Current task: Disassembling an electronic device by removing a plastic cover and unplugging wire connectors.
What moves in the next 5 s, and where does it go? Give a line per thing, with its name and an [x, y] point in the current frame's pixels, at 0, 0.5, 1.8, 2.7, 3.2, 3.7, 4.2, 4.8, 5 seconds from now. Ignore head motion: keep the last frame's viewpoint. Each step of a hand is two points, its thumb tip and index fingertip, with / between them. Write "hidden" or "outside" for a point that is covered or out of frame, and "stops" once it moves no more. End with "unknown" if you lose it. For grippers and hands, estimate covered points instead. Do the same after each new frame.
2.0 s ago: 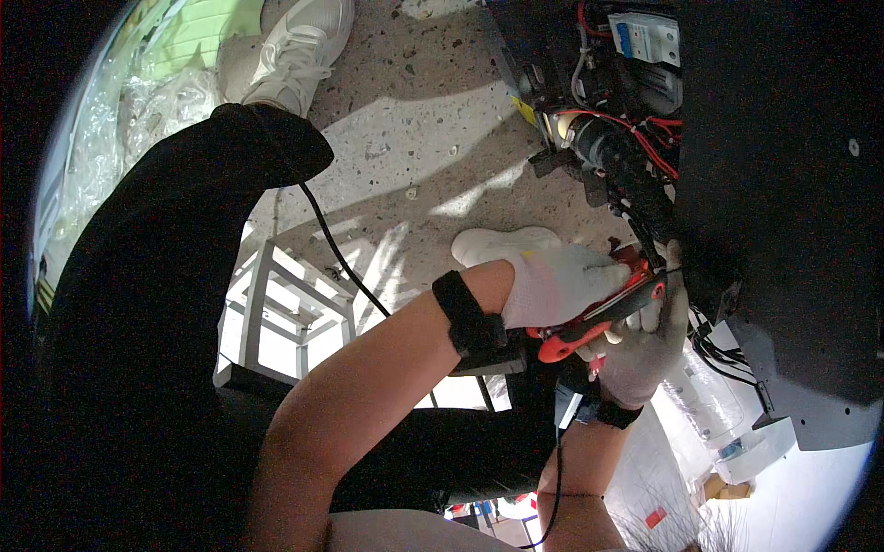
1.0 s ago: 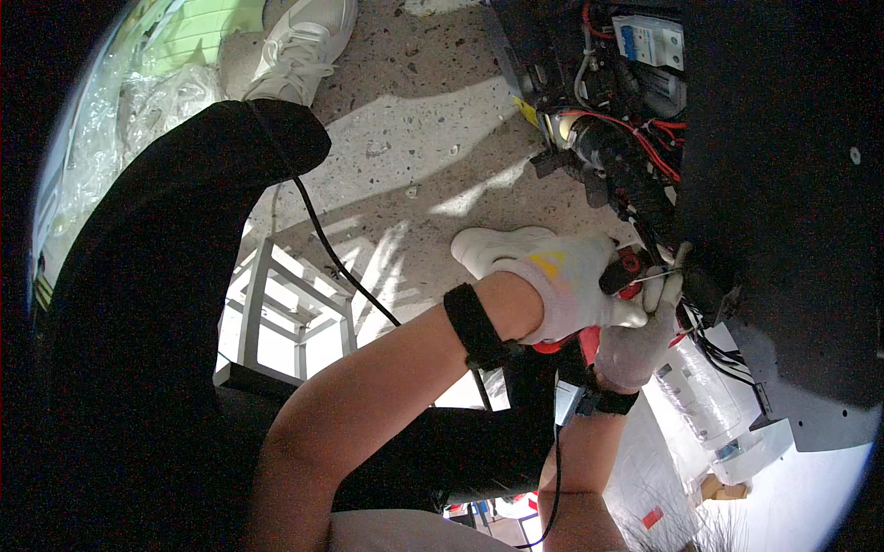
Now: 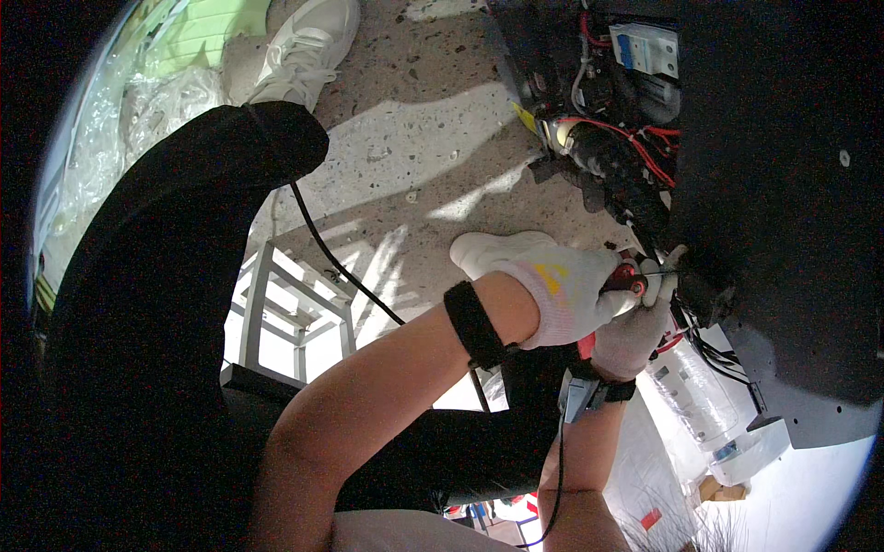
red and black electric screwdriver: [620, 287] [630, 287] [590, 279] [679, 243] [687, 237] [637, 226] [606, 211] [597, 247] [625, 325]
small black speaker with coiled cord: [706, 286] [706, 286] [706, 286] hidden hidden [681, 263] [666, 237] [657, 272] [692, 344]
left hand: [620, 299]/[599, 272] [633, 299]/[599, 288] [624, 277]/[591, 267] [679, 264]/[692, 212] [685, 275]/[690, 209] [667, 242]/[663, 211] [641, 233]/[628, 202] [636, 252]/[624, 234] [671, 315]/[659, 299]
right hand: [673, 284]/[655, 264] [661, 279]/[648, 248] [657, 250]/[649, 230] [612, 184]/[601, 178] [610, 180]/[601, 153] [602, 220]/[577, 195] [587, 229]/[584, 205] [664, 410]/[656, 403] [672, 445]/[681, 424]

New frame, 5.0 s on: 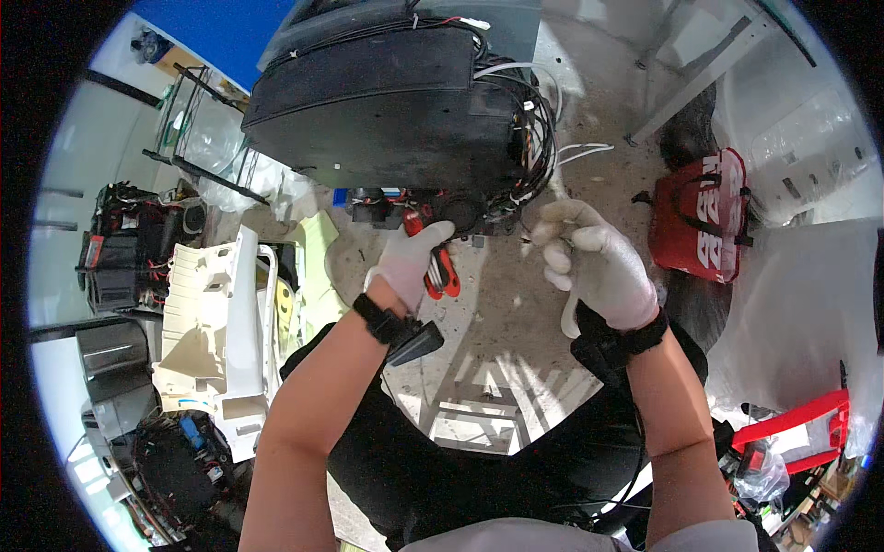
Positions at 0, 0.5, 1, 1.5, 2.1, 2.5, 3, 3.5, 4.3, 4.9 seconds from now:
red and black electric screwdriver: [432, 255] [346, 253] [341, 261] [378, 255] [383, 226] [380, 226] [378, 225] [373, 222] [406, 245] [406, 242]
small black speaker with coiled cord: [460, 211] [361, 200] [357, 207] [409, 203] [395, 167] [391, 164] [382, 164] [376, 164] [427, 182] [422, 179]
left hand: [441, 225]/[443, 228] [346, 221]/[358, 214] [332, 228]/[360, 217] [366, 231]/[402, 210] [372, 186]/[387, 183] [370, 182]/[378, 184] [361, 180]/[379, 186] [355, 179]/[373, 181] [399, 194]/[428, 174] [395, 191]/[444, 190]
right hand: [584, 227]/[549, 215] [492, 220]/[479, 222] [482, 208]/[490, 182] [510, 212]/[503, 240] [508, 201]/[497, 241] [488, 218]/[494, 250] [453, 291]/[473, 280] [457, 300]/[476, 294] [452, 305]/[476, 298] [460, 273]/[481, 261]

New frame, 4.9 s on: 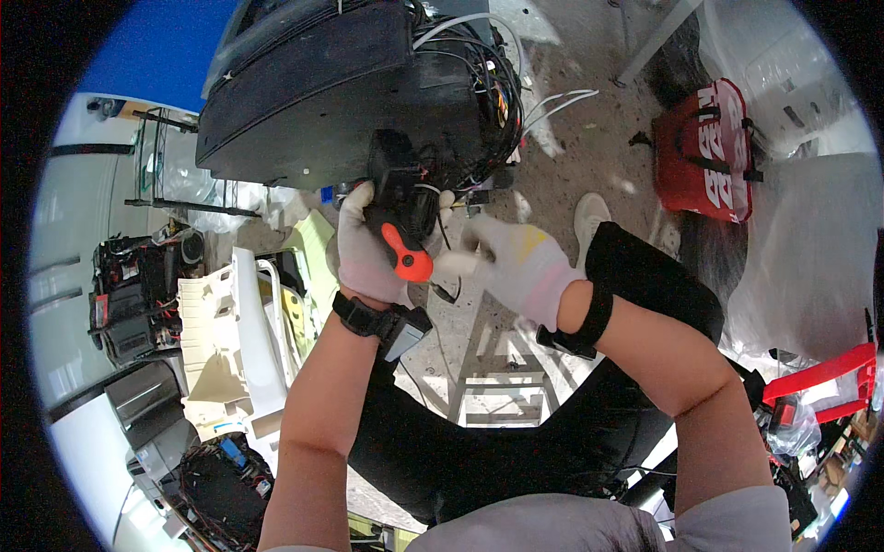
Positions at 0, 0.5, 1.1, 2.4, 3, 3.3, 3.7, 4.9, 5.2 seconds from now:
red and black electric screwdriver: [389, 236] [387, 238] [390, 234] [405, 227] [402, 228] [402, 234] [403, 233] [436, 225] [438, 226]
small black speaker with coiled cord: [394, 166] [387, 161] [385, 160] [406, 156] [402, 154] [412, 153] [416, 154] [491, 197] [490, 196]
black cable bundle with metal connectors: [508, 128] [508, 128] [523, 180] [552, 195] [547, 195] [548, 195] [546, 196] [539, 195] [537, 196]
left hand: [367, 186]/[420, 172] [350, 186]/[406, 169] [350, 182]/[408, 163] [381, 177]/[412, 154] [364, 176]/[409, 156] [368, 177]/[416, 157] [370, 178]/[416, 154] [469, 230]/[455, 178] [467, 229]/[457, 180]
right hand: [451, 259]/[474, 239] [492, 186]/[481, 146] [545, 173]/[529, 153] [534, 182]/[541, 207] [530, 186]/[540, 204] [530, 185]/[536, 204] [526, 185]/[529, 202] [522, 191]/[526, 199] [522, 193]/[526, 197]

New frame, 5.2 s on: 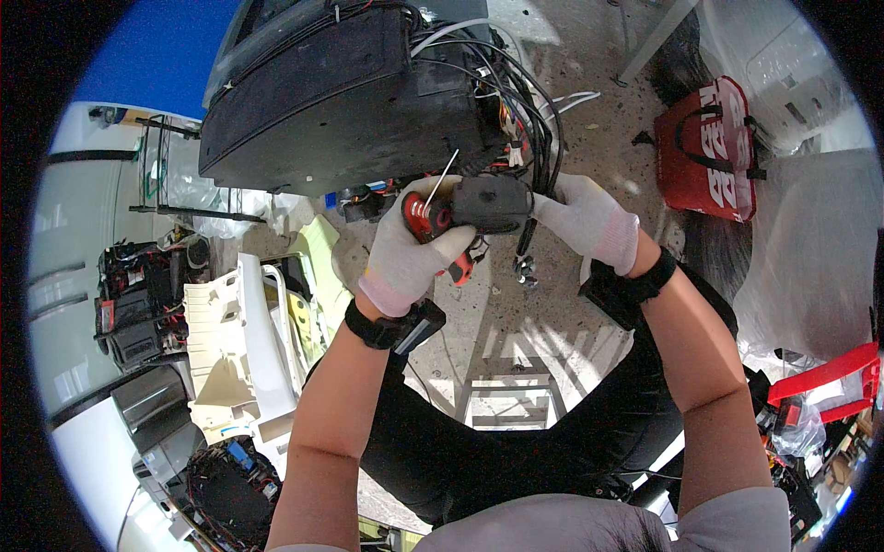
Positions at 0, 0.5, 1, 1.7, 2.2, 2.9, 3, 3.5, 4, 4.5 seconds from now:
red and black electric screwdriver: [439, 232] [426, 238] [434, 233] [494, 198] [528, 231] [428, 211] [430, 213] [454, 219] [573, 277] [558, 383]
small black speaker with coiled cord: [490, 201] [440, 176] [462, 183] [549, 186] [564, 181] [596, 181] [589, 192] [565, 285] [541, 268] [516, 251]
black cable bundle with metal connectors: [537, 200] [541, 200] [540, 205] [504, 206] [507, 192] [510, 174] [510, 173] [512, 158] [647, 169] [623, 248]
left hand: [469, 234]/[458, 186] [423, 198]/[446, 173] [441, 201]/[451, 176] [526, 202]/[529, 186] [540, 195]/[557, 169] [459, 205]/[444, 193] [460, 207]/[445, 194] [480, 220]/[474, 182] [580, 291]/[602, 200] [564, 390]/[604, 306]
right hand: [522, 197]/[528, 201] [527, 200]/[528, 203] [528, 202]/[525, 223] [501, 262]/[508, 259] [570, 218]/[595, 202] [608, 193]/[616, 185] [601, 202]/[608, 191] [579, 297]/[585, 252] [519, 318]/[514, 283] [531, 279]/[538, 233]

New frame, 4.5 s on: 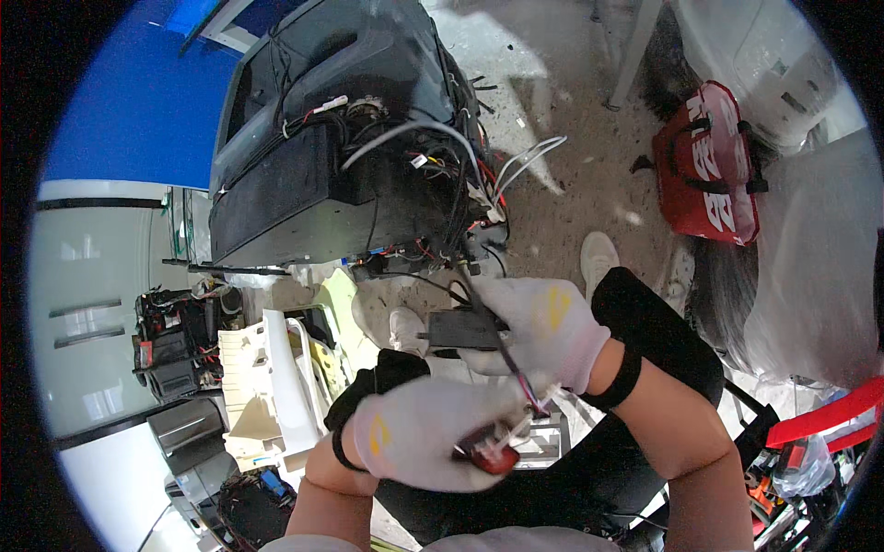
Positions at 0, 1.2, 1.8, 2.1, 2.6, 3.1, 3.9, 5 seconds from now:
red and black electric screwdriver: [486, 448] [431, 283] [452, 273] [456, 272] [464, 289] [455, 303] [417, 307] [432, 308]
small black speaker with coiled cord: [463, 328] [660, 56] [696, 67] [623, 62] [711, 79] [493, 241] [423, 252] hidden
black cable bundle with metal connectors: [504, 352] [449, 197] stops
left hand: [495, 454]/[536, 381] [459, 272]/[440, 254] [488, 275]/[473, 249] [488, 275]/[472, 249] [502, 292]/[488, 269] [459, 284]/[472, 225] [411, 273]/[434, 244] [444, 283]/[446, 250]
right hand: [476, 353]/[486, 309] [676, 71]/[634, 95] [722, 96]/[657, 66] [658, 81]/[588, 77] [710, 105]/[639, 112] [494, 244]/[511, 244] [416, 195]/[447, 200] [363, 173]/[375, 179]

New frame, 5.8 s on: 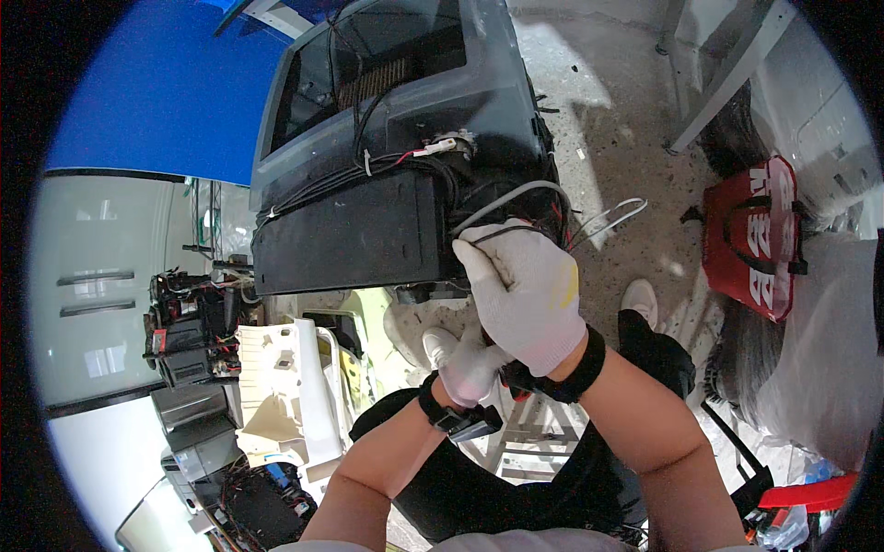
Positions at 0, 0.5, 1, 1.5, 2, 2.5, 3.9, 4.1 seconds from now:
red and black electric screwdriver: [504, 366] [502, 354] [502, 354] [503, 346] [510, 358] [517, 372] [370, 340] [369, 329]
small black speaker with coiled cord: hidden [529, 368] [531, 364] [534, 356] [537, 347] [540, 337] [340, 272] [337, 253]
left hand: [523, 334]/[524, 308] [528, 338]/[527, 311] [527, 335]/[531, 313] [532, 339]/[536, 316] [528, 324]/[530, 291] [523, 352]/[544, 309] [324, 295]/[337, 272] [319, 282]/[328, 258]
right hand: [466, 244]/[475, 241] [471, 244]/[481, 236] [473, 236]/[480, 231] [474, 236]/[479, 233] [474, 229]/[475, 240] [613, 192]/[591, 205] [472, 357]/[482, 358] [460, 349]/[473, 346]

